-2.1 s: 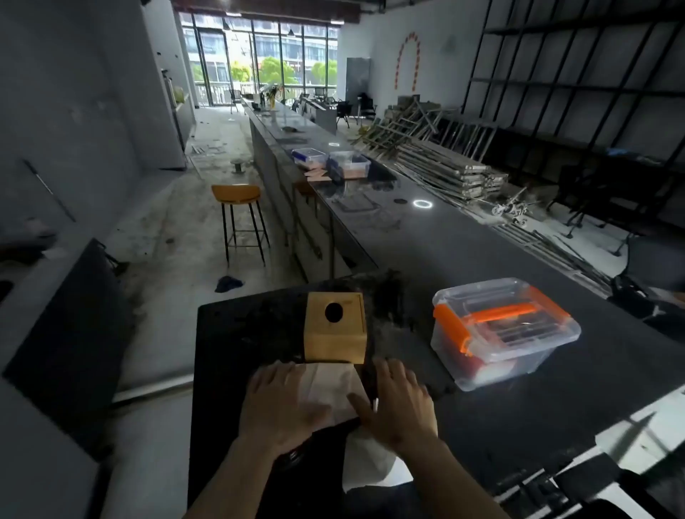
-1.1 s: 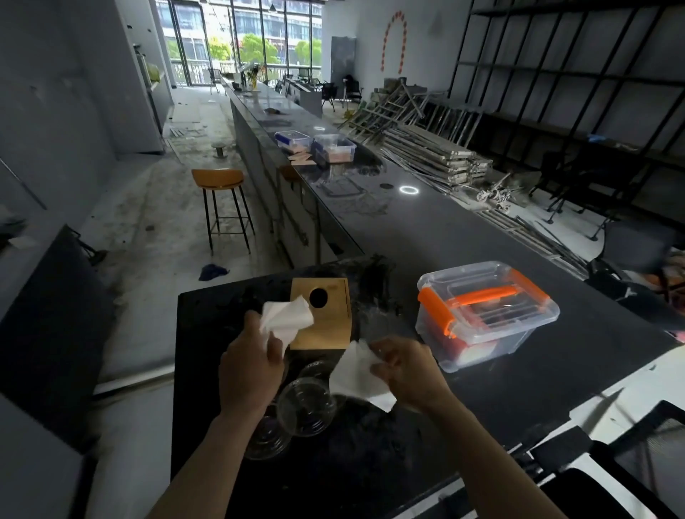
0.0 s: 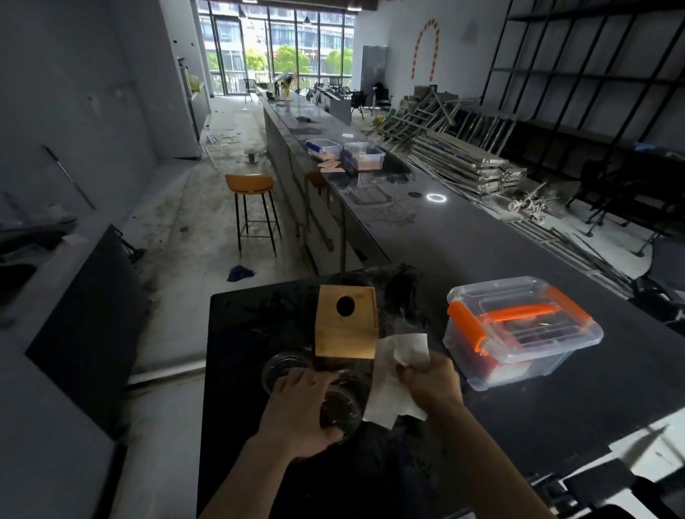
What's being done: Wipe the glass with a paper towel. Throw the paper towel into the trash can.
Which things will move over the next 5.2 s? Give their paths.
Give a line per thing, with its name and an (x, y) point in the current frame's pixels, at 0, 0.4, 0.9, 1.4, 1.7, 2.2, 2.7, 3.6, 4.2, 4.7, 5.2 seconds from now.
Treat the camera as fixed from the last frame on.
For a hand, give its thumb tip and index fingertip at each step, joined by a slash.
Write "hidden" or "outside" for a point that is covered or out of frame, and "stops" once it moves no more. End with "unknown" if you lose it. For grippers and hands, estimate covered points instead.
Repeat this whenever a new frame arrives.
white paper towel: (394, 379) (392, 407) (401, 389) (403, 401) (375, 397) (346, 396) (343, 398) (331, 388) (276, 395) (181, 402) outside
clear round plastic lid: (336, 409) (348, 402) (361, 393) (367, 386) hidden hidden hidden hidden hidden hidden hidden
clear round plastic lid: (285, 371) (285, 371) (285, 371) (285, 371) (285, 371) (291, 374) (290, 383) (306, 367) hidden hidden hidden
clear round plastic lid: (294, 436) (294, 436) (294, 436) (294, 436) (294, 436) (294, 436) (294, 436) (270, 470) hidden hidden hidden
left hand: (340, 427)/(339, 370) (352, 420)/(353, 367) (351, 380)/(352, 362) (362, 385)/(362, 374) (330, 375)/(330, 355) (293, 384)/(281, 347) (285, 384)/(277, 366) (296, 461)/(291, 416) (279, 390)/(254, 356) (168, 417)/(142, 389) outside
right hand: (400, 367)/(403, 362) (392, 388)/(392, 385) (402, 375)/(410, 363) (402, 384)/(405, 382) (372, 379)/(375, 367) (352, 381)/(347, 365) (350, 384)/(342, 370) (341, 372)/(331, 354) (273, 371)/(282, 350) (180, 412)/(191, 369) outside/(72, 467)

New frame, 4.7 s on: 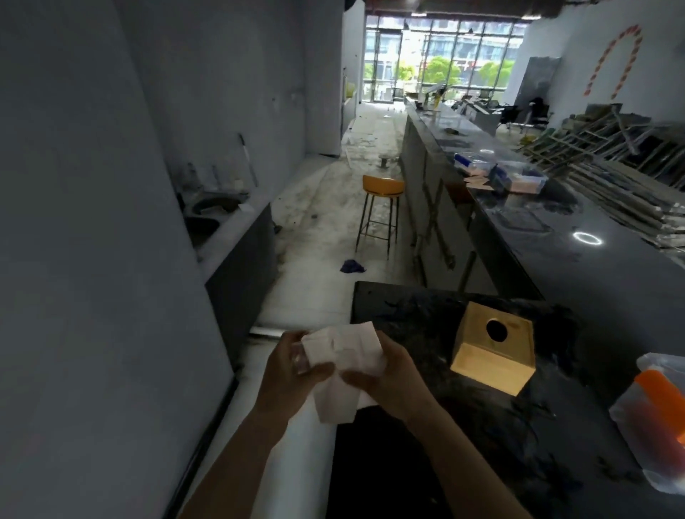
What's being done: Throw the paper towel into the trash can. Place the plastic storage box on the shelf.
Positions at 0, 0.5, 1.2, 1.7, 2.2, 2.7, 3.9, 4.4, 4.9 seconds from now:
white paper towel: (341, 366) (248, 427) outside outside outside outside hidden hidden hidden
left hand: (328, 374)/(314, 343) (228, 438)/(207, 414) outside outside outside outside unknown
right hand: (342, 374)/(352, 341) (252, 422)/(261, 384) outside/(188, 498) outside outside outside unknown

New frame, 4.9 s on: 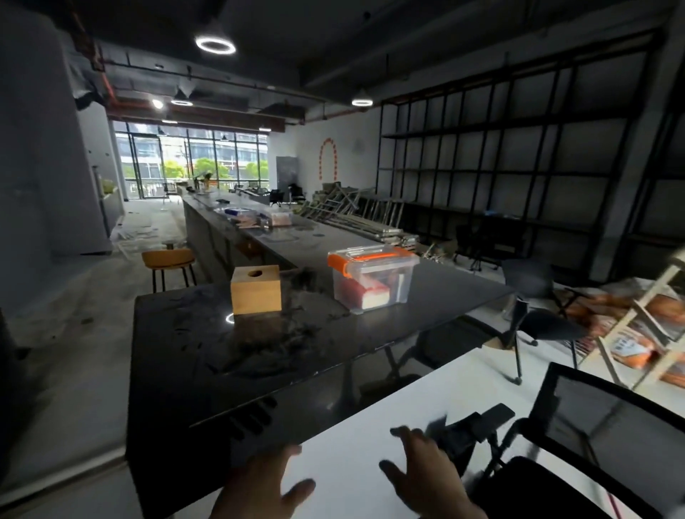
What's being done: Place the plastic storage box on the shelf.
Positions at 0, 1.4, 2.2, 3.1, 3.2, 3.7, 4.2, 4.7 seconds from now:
clear plastic storage box with orange handle: (372, 277) (366, 285) (357, 284) (313, 290) (299, 296) (164, 360) hidden hidden

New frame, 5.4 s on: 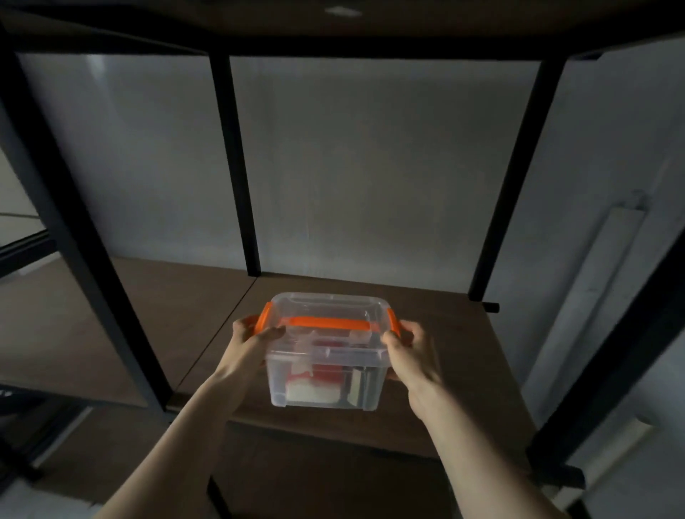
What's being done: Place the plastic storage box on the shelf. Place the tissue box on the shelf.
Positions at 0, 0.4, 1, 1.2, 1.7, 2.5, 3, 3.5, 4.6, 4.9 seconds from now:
clear plastic storage box with orange handle: (327, 349) (313, 349) (303, 362) (305, 366) stops
left hand: (282, 331)/(263, 316) (276, 337)/(269, 325) (267, 356)/(266, 343) (270, 364)/(265, 347) (286, 352)/(272, 337) outside unknown
right hand: (383, 332)/(391, 325) (351, 343)/(362, 331) (325, 362)/(348, 346) (326, 368)/(349, 352) (337, 371)/(363, 351) outside unknown

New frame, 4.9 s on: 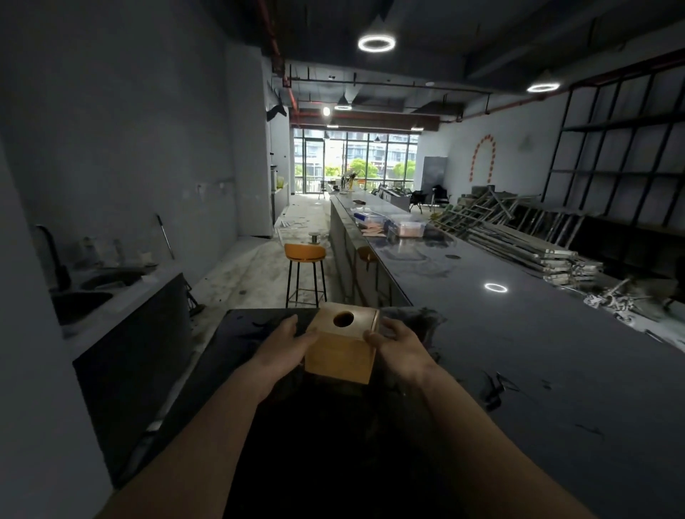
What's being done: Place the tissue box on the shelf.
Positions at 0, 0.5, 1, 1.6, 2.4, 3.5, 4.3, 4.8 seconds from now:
wooden tissue box: (342, 342) (347, 358) (310, 384) outside hidden hidden hidden hidden
left hand: (319, 324)/(297, 314) (314, 346)/(328, 354) (235, 393)/(260, 387) unknown
right hand: (366, 333)/(375, 320) (369, 345)/(374, 338) (353, 393)/(353, 372) outside unknown

